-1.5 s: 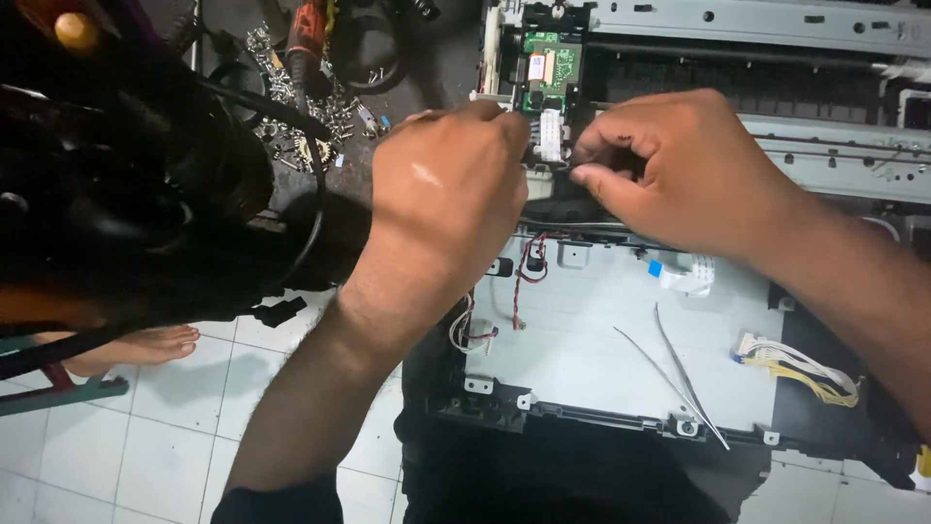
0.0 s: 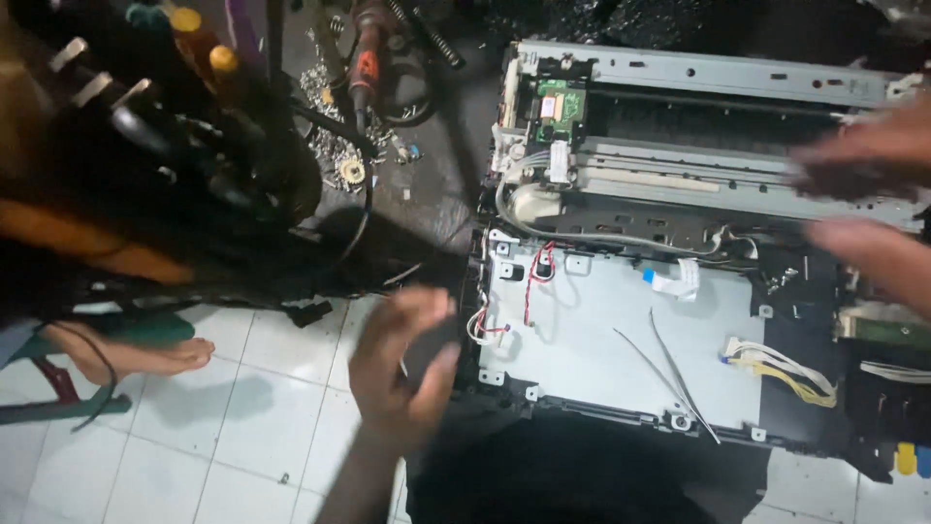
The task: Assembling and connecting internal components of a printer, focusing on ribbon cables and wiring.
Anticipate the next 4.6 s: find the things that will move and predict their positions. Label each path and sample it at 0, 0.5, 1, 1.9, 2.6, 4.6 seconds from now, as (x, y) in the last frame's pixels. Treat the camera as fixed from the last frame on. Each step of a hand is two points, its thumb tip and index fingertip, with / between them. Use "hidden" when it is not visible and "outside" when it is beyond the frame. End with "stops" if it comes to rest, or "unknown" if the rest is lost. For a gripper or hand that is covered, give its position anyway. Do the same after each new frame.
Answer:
open printer chassis: (706, 247) (716, 251) (682, 263) (668, 262) (634, 267) (692, 239)
left hand: (448, 340)/(440, 299) (495, 410)/(452, 287) (401, 369)/(385, 304) (374, 298)/(381, 268) (397, 310)/(386, 281) (481, 415)/(413, 277)

